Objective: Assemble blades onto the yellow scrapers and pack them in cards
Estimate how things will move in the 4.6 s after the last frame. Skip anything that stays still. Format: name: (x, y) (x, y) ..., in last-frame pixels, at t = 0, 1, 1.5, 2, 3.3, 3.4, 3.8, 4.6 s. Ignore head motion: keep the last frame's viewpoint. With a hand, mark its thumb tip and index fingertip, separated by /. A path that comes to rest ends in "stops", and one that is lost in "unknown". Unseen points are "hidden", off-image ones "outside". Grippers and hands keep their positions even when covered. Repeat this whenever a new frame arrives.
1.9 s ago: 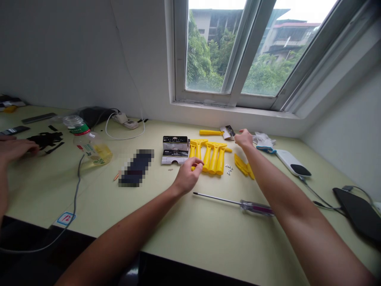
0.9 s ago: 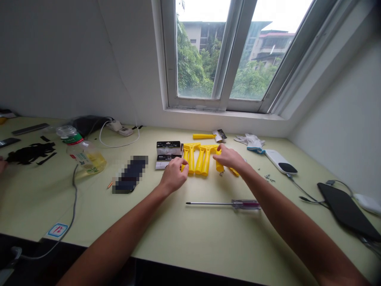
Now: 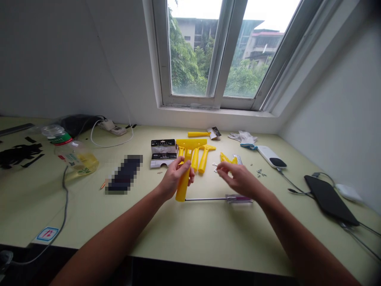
yellow scraper handle: (185, 170) (191, 172) (193, 173) (195, 173) (196, 174) (196, 174) (197, 178) (206, 187)
metal scraper blade: hidden hidden hidden hidden (242, 166) (242, 164) (243, 153) (226, 163)
yellow blade clamp plate: (235, 160) (235, 160) (240, 168) (235, 164) (235, 165) (235, 165) (235, 165) hidden
left hand: (192, 162)/(190, 166) (196, 165)/(192, 169) (198, 167)/(193, 169) (198, 167)/(193, 170) (199, 169)/(194, 172) (199, 169)/(193, 172) (202, 173)/(196, 175) (211, 190)/(206, 181)
right hand: (220, 170)/(220, 172) (233, 158)/(241, 162) (234, 161)/(243, 164) (230, 155)/(237, 160) (239, 163)/(242, 161) unknown

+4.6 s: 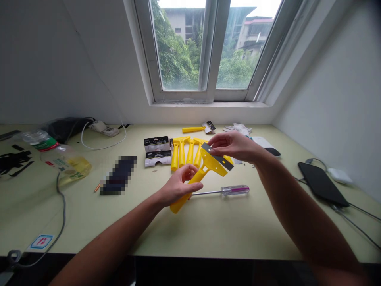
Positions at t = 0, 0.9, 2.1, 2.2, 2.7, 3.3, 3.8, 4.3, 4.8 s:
yellow scraper handle: (193, 183) (191, 184) (181, 198) (181, 197) (180, 197) (180, 198) (180, 204) (178, 197) (178, 198)
metal scraper blade: (217, 156) (209, 157) (195, 168) (194, 168) (195, 168) (195, 168) (195, 171) (187, 165) (186, 166)
left hand: (204, 185)/(199, 177) (205, 187)/(195, 177) (195, 168)/(193, 175) (195, 168)/(193, 175) (197, 170)/(193, 179) (197, 170)/(194, 179) (199, 172)/(196, 179) (191, 165)/(188, 171) (192, 166)/(188, 171)
right hand: (211, 153)/(208, 148) (202, 153)/(201, 153) (191, 165)/(191, 168) (192, 165)/(192, 168) (193, 165)/(194, 168) (195, 166)/(194, 169) (193, 169)/(194, 172) (213, 151)/(212, 153) (214, 153)/(212, 154)

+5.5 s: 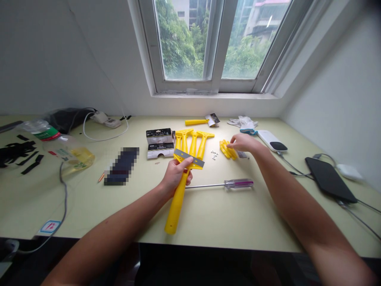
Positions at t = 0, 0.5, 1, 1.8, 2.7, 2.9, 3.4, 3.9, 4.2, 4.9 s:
yellow blade clamp plate: (232, 150) (232, 144) (218, 139) (198, 149) (195, 166) (195, 166) (194, 165) (194, 165) (197, 161) (190, 158)
left hand: (195, 157)/(190, 163) (196, 158)/(192, 164) (195, 160)/(193, 163) (195, 161)/(194, 164) (185, 153)/(193, 156) (185, 153)/(192, 155) (191, 158)/(193, 155) (193, 160)/(192, 150) (196, 158)/(196, 164) (193, 157)/(191, 164)
right hand: (228, 145)/(231, 145) (229, 142)/(231, 144) (221, 137)/(211, 139) (203, 151)/(205, 154) (193, 161)/(192, 160) (192, 162)/(194, 164) (191, 163)/(198, 158) (192, 165)/(196, 165) (195, 159)/(197, 160) (217, 157)/(219, 158)

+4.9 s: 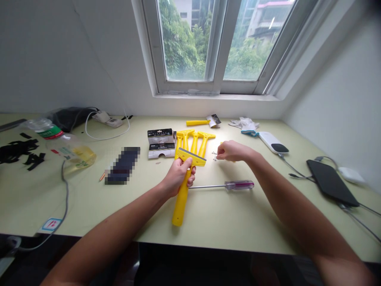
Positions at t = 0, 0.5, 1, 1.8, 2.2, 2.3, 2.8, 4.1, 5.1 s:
yellow scraper handle: (184, 186) (186, 186) (187, 188) (187, 188) (186, 185) (185, 183) (190, 168) (179, 175) (181, 179)
metal scraper blade: (192, 153) (194, 154) (196, 155) (194, 153) (193, 151) (195, 150) (197, 147) (190, 144) (198, 149)
yellow blade clamp plate: (191, 158) (193, 158) (195, 159) (192, 158) (192, 156) (193, 155) (196, 153) (188, 148) (196, 154)
small metal screw: hidden hidden hidden hidden hidden hidden hidden (257, 161) (202, 153)
left hand: (195, 158)/(192, 164) (197, 159)/(194, 165) (197, 159)/(197, 166) (197, 159)/(199, 165) (197, 161)/(194, 158) (196, 160)/(190, 153) (198, 167)/(205, 159) (192, 153)/(183, 151) (196, 158)/(191, 157)
right hand: (218, 158)/(221, 159) (220, 161)/(219, 162) (210, 155)/(206, 153) (202, 163)/(200, 156) (201, 163)/(197, 160) (201, 162)/(198, 158) (200, 160)/(199, 156) (259, 159)/(258, 159) (208, 154)/(206, 157)

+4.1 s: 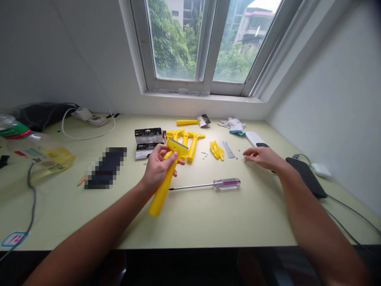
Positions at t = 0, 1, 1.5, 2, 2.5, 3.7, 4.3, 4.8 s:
yellow scraper handle: (167, 176) (169, 180) (170, 182) (171, 186) (171, 186) (171, 181) stops
metal scraper blade: (179, 144) (187, 149) (186, 149) (189, 151) hidden (187, 151) (188, 153) (185, 152)
yellow blade clamp plate: (177, 149) (185, 155) (186, 156) (188, 157) (187, 158) (186, 156) (187, 158) (184, 157)
purple-handled screwdriver: (211, 185) (211, 185) (211, 185) (211, 185) (211, 185) (236, 124) (227, 129) (222, 134)
small metal screw: (244, 160) (191, 154) (184, 156) hidden hidden (180, 152) (181, 155) (178, 155)
left hand: (181, 153)/(172, 151) (185, 159)/(180, 157) (186, 160)/(180, 158) (188, 162)/(182, 160) (188, 161)/(183, 159) (184, 157)/(179, 156) stops
right hand: (246, 158)/(245, 158) (196, 154)/(195, 157) (186, 154)/(187, 157) (187, 156)/(188, 150) (184, 157)/(180, 153) (289, 88)/(276, 89) (277, 97)/(267, 99) (256, 103)/(260, 106)

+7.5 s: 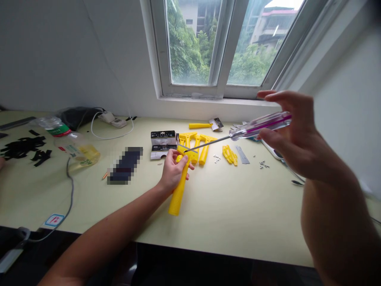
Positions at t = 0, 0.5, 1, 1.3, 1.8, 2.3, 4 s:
yellow scraper handle: (180, 180) (181, 179) (181, 178) (180, 178) (181, 178) (181, 178) (177, 170)
metal scraper blade: (189, 149) (188, 148) (187, 147) (186, 147) (187, 147) (187, 147) (177, 140)
yellow blade clamp plate: (188, 153) (187, 152) (187, 152) (185, 152) (186, 151) (186, 152) (176, 144)
left hand: (190, 154)/(183, 155) (190, 154)/(182, 154) (189, 153)/(181, 153) (189, 153)/(181, 154) (189, 154)/(182, 154) (189, 153)/(181, 154) (182, 147)/(174, 147)

